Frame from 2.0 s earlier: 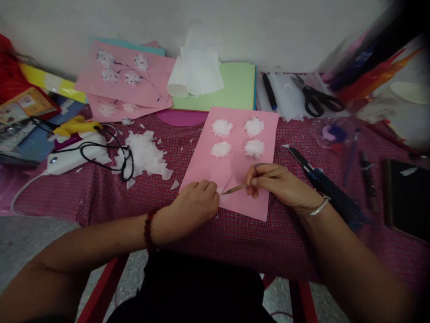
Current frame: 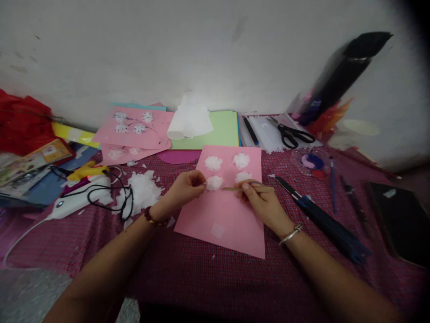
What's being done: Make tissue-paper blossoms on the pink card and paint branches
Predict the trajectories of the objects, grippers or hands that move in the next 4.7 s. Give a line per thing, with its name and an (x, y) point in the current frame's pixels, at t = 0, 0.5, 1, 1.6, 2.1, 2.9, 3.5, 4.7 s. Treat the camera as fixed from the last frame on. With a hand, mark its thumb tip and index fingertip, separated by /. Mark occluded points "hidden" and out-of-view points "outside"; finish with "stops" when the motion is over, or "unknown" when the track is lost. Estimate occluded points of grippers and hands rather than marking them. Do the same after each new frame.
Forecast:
thin wooden stick: (245, 188) (246, 183) (252, 183) (243, 189) (242, 189) (252, 191) (255, 191) (232, 198)
small white tissue piece: (214, 187) (218, 185) (222, 182) (217, 188) (217, 190) (221, 195) (222, 195) (209, 191)
left hand: (206, 188)/(205, 187) (210, 199)/(214, 203) (213, 189)/(215, 188) (213, 190)/(213, 192) (206, 212)/(206, 214) (211, 217)/(213, 217) (205, 214)/(202, 215) (202, 208)/(205, 208)
right hand: (243, 184)/(237, 196) (242, 179)/(235, 188) (249, 178)/(242, 183) (241, 187)/(233, 196) (239, 188)/(230, 195) (247, 185)/(241, 189) (251, 185)/(245, 190) (232, 202)/(223, 198)

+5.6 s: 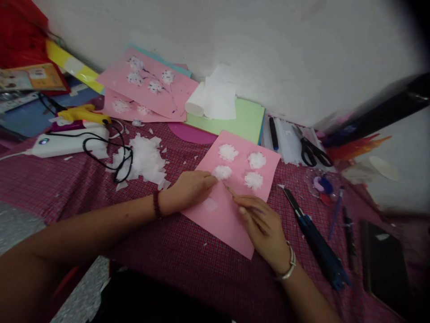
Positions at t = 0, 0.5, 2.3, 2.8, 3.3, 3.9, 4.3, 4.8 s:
thin wooden stick: (242, 205) (240, 195) hidden (245, 221) (241, 226) (243, 234) (242, 225) (241, 217)
yellow hot glue gun: (82, 114) (82, 114) (82, 114) (98, 119) (150, 136) (280, 242) (257, 222) (261, 204)
left hand: (210, 186)/(209, 190) (209, 184)/(207, 187) (12, 56)/(32, 79) (96, 119)/(95, 119) (145, 221)/(180, 232) (190, 226)/(193, 224) (208, 174)/(204, 176) (220, 174)/(224, 176)
right hand: (241, 211)/(231, 202) (238, 198)/(229, 194) unknown

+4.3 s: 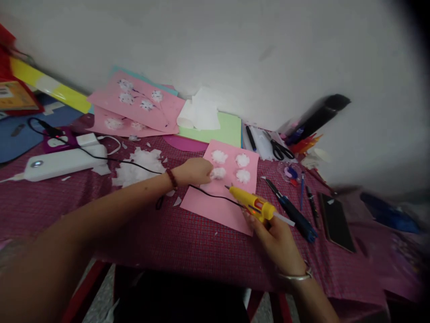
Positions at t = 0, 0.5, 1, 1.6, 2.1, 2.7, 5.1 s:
yellow hot glue gun: (253, 204) (255, 192) (238, 194) (234, 194) (240, 196) (247, 192) (66, 161)
left hand: (208, 175)/(204, 178) (217, 175)/(220, 176) (218, 174)/(220, 175) (218, 174)/(219, 176) (219, 173)/(219, 175) (219, 173)/(218, 175) (62, 155)/(70, 148)
right hand: (249, 217)/(250, 199) (249, 199)/(250, 189) (241, 203)/(235, 189) (240, 202)/(232, 188) (244, 204)/(237, 190) (245, 201)/(244, 190) (243, 208)/(245, 207)

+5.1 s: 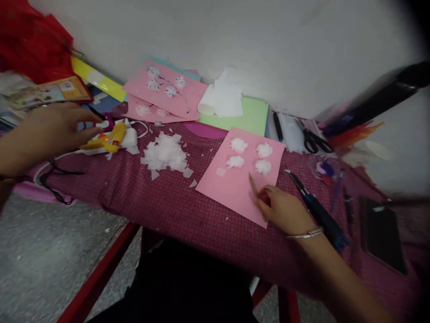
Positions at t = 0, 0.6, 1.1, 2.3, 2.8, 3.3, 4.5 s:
thin wooden stick: (256, 192) (256, 188) (253, 171) (253, 178) (261, 179) (274, 177) (263, 172)
small white tissue piece: hidden hidden hidden (243, 167) (243, 167) (254, 169) (257, 174)
left hand: (104, 133)/(110, 128) (216, 171)/(217, 171) (218, 168)/(216, 169) (222, 166)/(222, 168) (233, 174)/(228, 176) (246, 162)/(251, 167) (250, 177)/(253, 174)
right hand: (259, 198)/(260, 198) (261, 192)/(259, 191) (256, 174)/(252, 174) (258, 183)/(254, 182) (268, 184)/(265, 184) (282, 182)/(271, 180) (259, 178)/(264, 180)

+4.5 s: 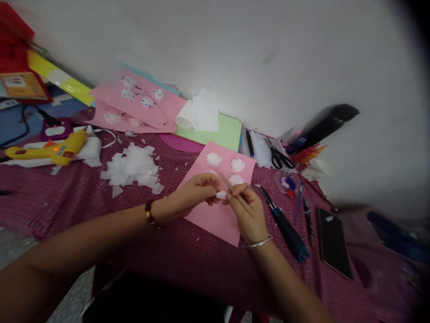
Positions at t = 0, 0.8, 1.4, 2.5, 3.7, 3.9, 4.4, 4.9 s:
thin wooden stick: (232, 189) (236, 204) (239, 190) (227, 197) (221, 199) stops
small white tissue piece: (221, 195) (220, 202) (204, 178) (210, 176) (206, 178) stops
left hand: (220, 195)/(222, 191) (219, 196)/(218, 202) (201, 179)/(200, 181) (206, 178)/(206, 178) (189, 183)/(189, 183) (189, 179)/(190, 178) (192, 186)/(196, 188) (192, 186)/(196, 188)
right hand: (228, 196)/(233, 197) (223, 202)/(228, 199) (237, 192)/(235, 193) (227, 200)/(220, 199) (220, 204)/(214, 202) (223, 202)/(216, 201) (224, 201)/(218, 203) (220, 199)/(214, 199)

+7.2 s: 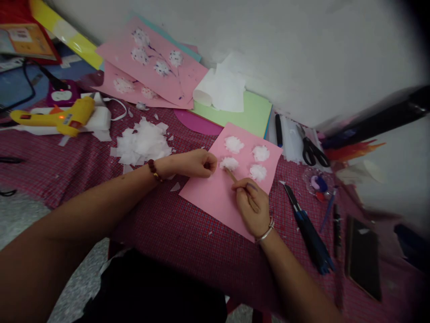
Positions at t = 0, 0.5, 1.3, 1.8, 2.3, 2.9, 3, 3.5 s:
thin wooden stick: (242, 188) (240, 187) (242, 189) (230, 198) (230, 195) (236, 191) (236, 191) (247, 187)
small white tissue square: hidden hidden hidden (206, 154) (215, 167) (212, 170) (212, 170) (226, 162)
left hand: (205, 173)/(210, 175) (206, 174)/(210, 176) (205, 174)/(209, 176) (207, 155)/(207, 154) (209, 166)/(214, 166) (205, 171)/(210, 172) (204, 171)/(209, 173) (216, 164)/(220, 165)
right hand: (241, 191)/(233, 192) (239, 190)/(231, 190) (243, 194)/(236, 196) (230, 200)/(223, 201) (231, 200)/(222, 198) (235, 196)/(227, 194) (235, 196)/(227, 194) (245, 188)/(237, 188)

